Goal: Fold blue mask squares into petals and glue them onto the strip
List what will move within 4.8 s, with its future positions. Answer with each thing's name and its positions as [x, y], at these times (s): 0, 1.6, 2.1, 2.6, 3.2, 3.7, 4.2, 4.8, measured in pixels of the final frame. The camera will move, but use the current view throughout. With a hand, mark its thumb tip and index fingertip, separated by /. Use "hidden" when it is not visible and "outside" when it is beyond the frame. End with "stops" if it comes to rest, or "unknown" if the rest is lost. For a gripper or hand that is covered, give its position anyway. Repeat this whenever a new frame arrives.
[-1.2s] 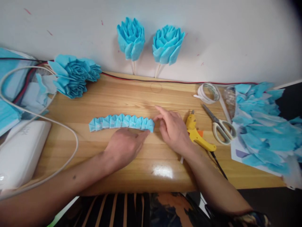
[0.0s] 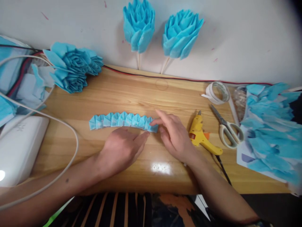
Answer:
strip of folded blue petals: [124, 120] [124, 120] [124, 120] [124, 120] [125, 122] [126, 124] [129, 124] [126, 121]
left hand: [145, 140]/[145, 138] [120, 113]/[124, 98] [101, 115]/[105, 113] [126, 117]/[127, 113] [153, 119]/[153, 120] [153, 119]/[153, 122] [154, 121]/[150, 122] [151, 111]/[145, 113]
right hand: [162, 128]/[153, 108] [149, 134]/[146, 111] [158, 121]/[153, 119] [157, 124]/[156, 127] [164, 124]/[159, 122] [169, 124]/[161, 111] [170, 125]/[162, 108] [138, 184]/[134, 151]

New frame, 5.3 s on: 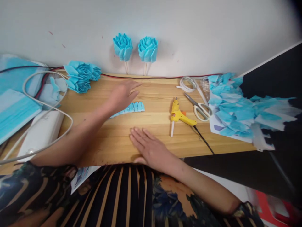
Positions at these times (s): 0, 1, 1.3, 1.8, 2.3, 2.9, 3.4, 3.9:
strip of folded blue petals: [124, 110] [117, 108] stops
left hand: [139, 92]/[143, 85] [111, 111]/[111, 98] [118, 127]/[123, 115] [150, 164]/[155, 145] [115, 171]/[114, 175] [123, 148]/[134, 143] [127, 145]/[133, 136] [140, 169]/[149, 153]
right hand: [132, 160]/[130, 135] [145, 170]/[138, 152] [196, 180]/[188, 177] [180, 176]/[174, 173] [171, 159]/[160, 160] [130, 145]/[127, 142] [163, 129]/[165, 144] [193, 173]/[196, 190]

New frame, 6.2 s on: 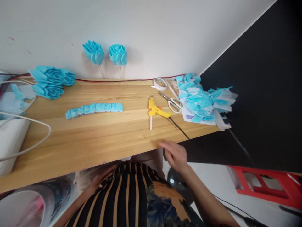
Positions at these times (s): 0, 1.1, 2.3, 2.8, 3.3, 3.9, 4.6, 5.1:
yellow hot glue gun: [155, 110] [155, 110] [155, 110] [155, 110] [155, 110] [155, 110] [155, 109] [161, 105]
bunch of blue and white mask scraps: hidden hidden hidden [193, 71] [229, 53] [124, 116] [110, 136] [110, 136]
left hand: [117, 173]/[120, 166] [108, 161]/[109, 171] unknown
right hand: [167, 150]/[158, 145] [188, 117]/[183, 116] [188, 69]/[193, 73] [189, 71]/[192, 70] [241, 41]/[242, 47] [134, 102]/[133, 99] [161, 113]/[158, 104] [165, 108]/[165, 97]

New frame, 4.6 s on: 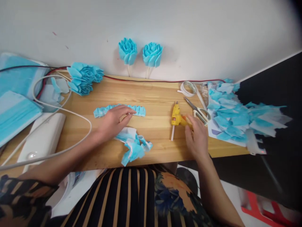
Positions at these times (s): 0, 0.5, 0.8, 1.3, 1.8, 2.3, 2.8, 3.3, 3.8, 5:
yellow hot glue gun: [179, 119] [186, 114] [190, 107] [188, 113] stops
left hand: [131, 114]/[136, 115] [122, 105]/[127, 103] [129, 116]/[134, 114] [132, 121]/[134, 121] [130, 116]/[133, 115] [121, 104]/[124, 97] [123, 105]/[127, 100] [124, 107]/[130, 102] [129, 76]/[119, 56] [131, 64]/[115, 40]
right hand: [187, 126]/[186, 115] [190, 119]/[193, 107] [175, 117]/[176, 103] [140, 112]/[135, 98] [140, 114]/[138, 96] [142, 110]/[139, 94] [154, 98]/[169, 76] [154, 100]/[151, 88] [161, 69]/[167, 55] [154, 68]/[163, 46]

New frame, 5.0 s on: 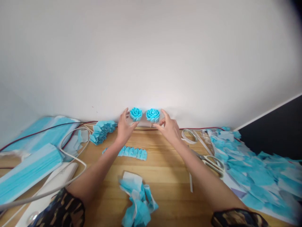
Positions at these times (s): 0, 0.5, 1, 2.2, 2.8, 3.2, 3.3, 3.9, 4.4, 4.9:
bunch of blue and white mask scraps: [138, 199] [138, 199] [138, 199] [138, 199] [138, 199] [124, 218] [123, 216] [122, 214] stops
small blue and white mask square: hidden hidden hidden hidden [146, 194] [146, 182] [147, 169] [148, 160] [143, 157] [143, 162]
left hand: [137, 121]/[128, 108] [136, 118]/[132, 113] [135, 120]/[132, 113] [129, 154]/[133, 153] [143, 177]/[141, 182] [152, 219]/[157, 210] [151, 218]/[152, 219] [149, 180]/[149, 158] [142, 169]/[144, 170] [142, 170]/[147, 168]
right hand: [155, 124]/[160, 110] [162, 142]/[158, 135] [156, 150]/[151, 143] [147, 161]/[144, 160] [144, 184]/[154, 189] [145, 174]/[150, 181] [148, 164]/[150, 170] [151, 158]/[150, 160] [151, 164]/[146, 154] [147, 165]/[143, 165]

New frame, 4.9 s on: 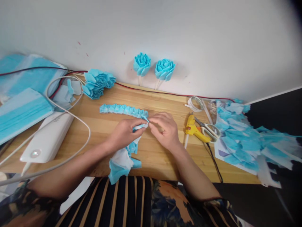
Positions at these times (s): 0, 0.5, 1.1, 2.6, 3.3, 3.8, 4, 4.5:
small blue and white mask square: [146, 120] [151, 117] [152, 114] [146, 119] [68, 74] [61, 91] stops
left hand: [144, 128]/[150, 126] [144, 130]/[150, 128] [145, 124]/[143, 129] [142, 119]/[140, 123] [72, 76]/[72, 86] [85, 84]/[85, 87] [105, 90]/[109, 98] [144, 122]/[146, 121]
right hand: [150, 123]/[146, 123] [156, 117]/[153, 121] [157, 115]/[154, 118] [150, 122]/[150, 126] [153, 119]/[149, 123] [154, 117]/[150, 121] [153, 118]/[151, 126] [146, 150]/[141, 147]

